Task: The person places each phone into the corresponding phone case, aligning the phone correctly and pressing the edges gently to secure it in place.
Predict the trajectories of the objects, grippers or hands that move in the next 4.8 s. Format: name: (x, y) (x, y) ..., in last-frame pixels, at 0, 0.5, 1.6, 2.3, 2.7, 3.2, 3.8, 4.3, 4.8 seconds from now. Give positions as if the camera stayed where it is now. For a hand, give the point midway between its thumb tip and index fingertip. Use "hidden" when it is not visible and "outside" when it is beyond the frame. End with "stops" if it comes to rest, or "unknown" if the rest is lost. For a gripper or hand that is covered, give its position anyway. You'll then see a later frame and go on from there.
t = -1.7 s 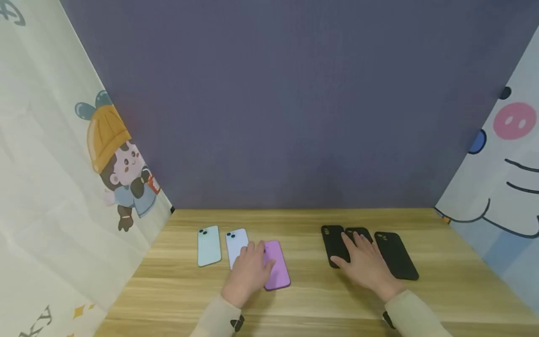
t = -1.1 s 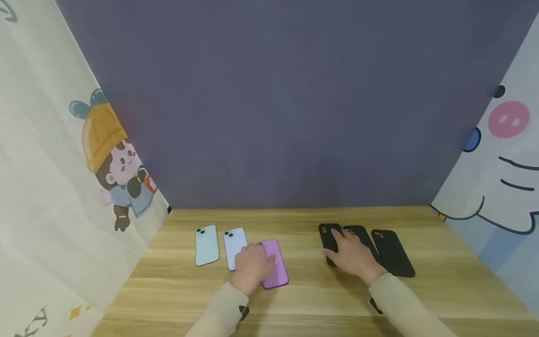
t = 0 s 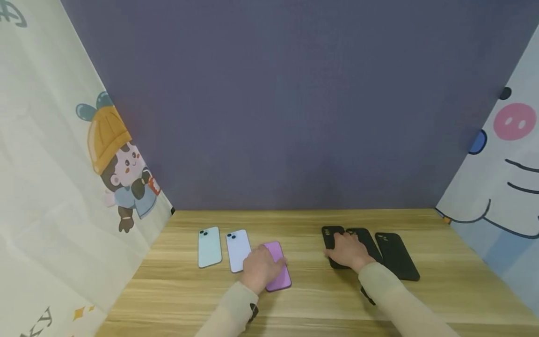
right hand: (333, 246) (335, 250) (333, 255) (334, 254) (334, 253) (335, 252) (335, 253) (335, 254) (333, 261)

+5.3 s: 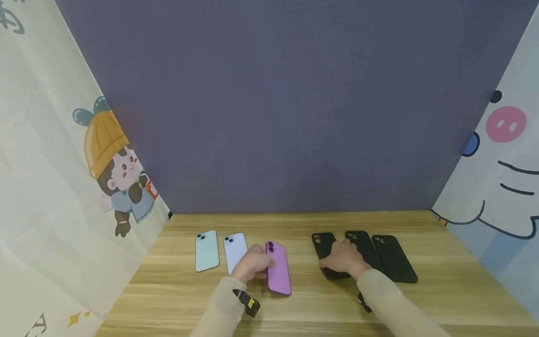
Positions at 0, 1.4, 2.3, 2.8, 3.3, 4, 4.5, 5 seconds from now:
pink phone: (278, 268) (286, 259) (290, 256) stops
black phone case: (329, 256) (319, 251) (312, 251) (309, 252) (309, 254) (307, 254) (304, 254) (303, 253)
left hand: (273, 264) (282, 258) (287, 256) (290, 256) stops
right hand: (329, 265) (322, 257) (312, 258) (309, 260) (307, 264) (304, 264) (303, 264) (301, 260)

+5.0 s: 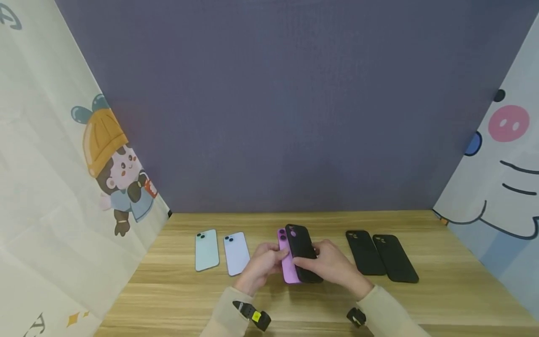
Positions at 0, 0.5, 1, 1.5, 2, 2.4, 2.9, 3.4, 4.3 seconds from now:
pink phone: (292, 256) (291, 257) (292, 258) (292, 258) (295, 259) (297, 260) (296, 264) (298, 269) hidden
black phone case: (303, 253) (304, 254) (303, 255) (301, 257) (301, 258) (301, 259) (300, 263) (301, 268) (302, 273)
left hand: (293, 254) (293, 255) (294, 254) (291, 253) (294, 253) (296, 253) (296, 256) (300, 259) (302, 262)
right hand: (301, 260) (312, 254) (311, 255) (311, 259) (310, 258) (313, 258) (313, 253) (315, 247) (316, 254)

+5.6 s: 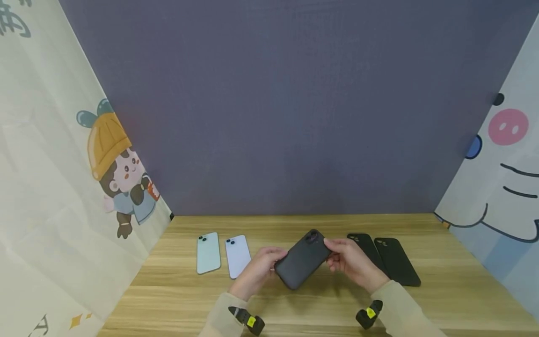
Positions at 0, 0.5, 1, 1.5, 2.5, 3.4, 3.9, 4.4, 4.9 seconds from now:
black phone case: (303, 259) (306, 245) (306, 241) (303, 242) (309, 250) (310, 253) (312, 259) (312, 262) (307, 255)

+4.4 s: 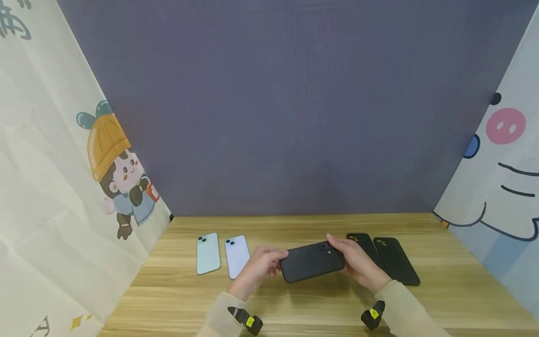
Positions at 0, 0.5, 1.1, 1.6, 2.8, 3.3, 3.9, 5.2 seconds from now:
black phone case: (312, 262) (307, 255) (303, 247) (305, 247) (306, 249) (302, 257) (301, 260) (290, 259)
left hand: (291, 260) (287, 254) (285, 251) (288, 253) (292, 265) (295, 266) (308, 271) (295, 267)
right hand: (329, 245) (328, 245) (314, 255) (313, 254) (320, 254) (315, 262) (312, 265) (319, 263)

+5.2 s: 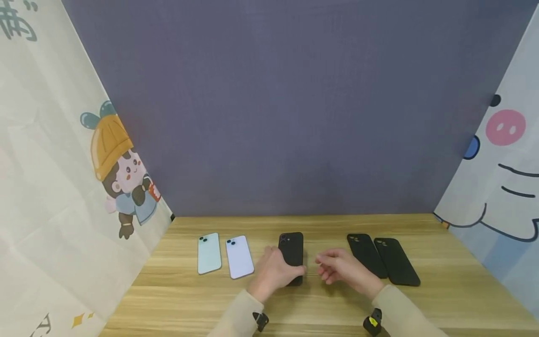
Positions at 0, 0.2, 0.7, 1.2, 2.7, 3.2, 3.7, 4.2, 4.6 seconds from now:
black phone case: (291, 258) (287, 255) (279, 251) (277, 251) (273, 255) stops
left hand: (296, 267) (291, 264) (282, 258) (282, 261) (277, 260) (277, 259) (278, 261) (267, 250) (253, 250)
right hand: (319, 262) (325, 261) (339, 256) (352, 253) (365, 257) stops

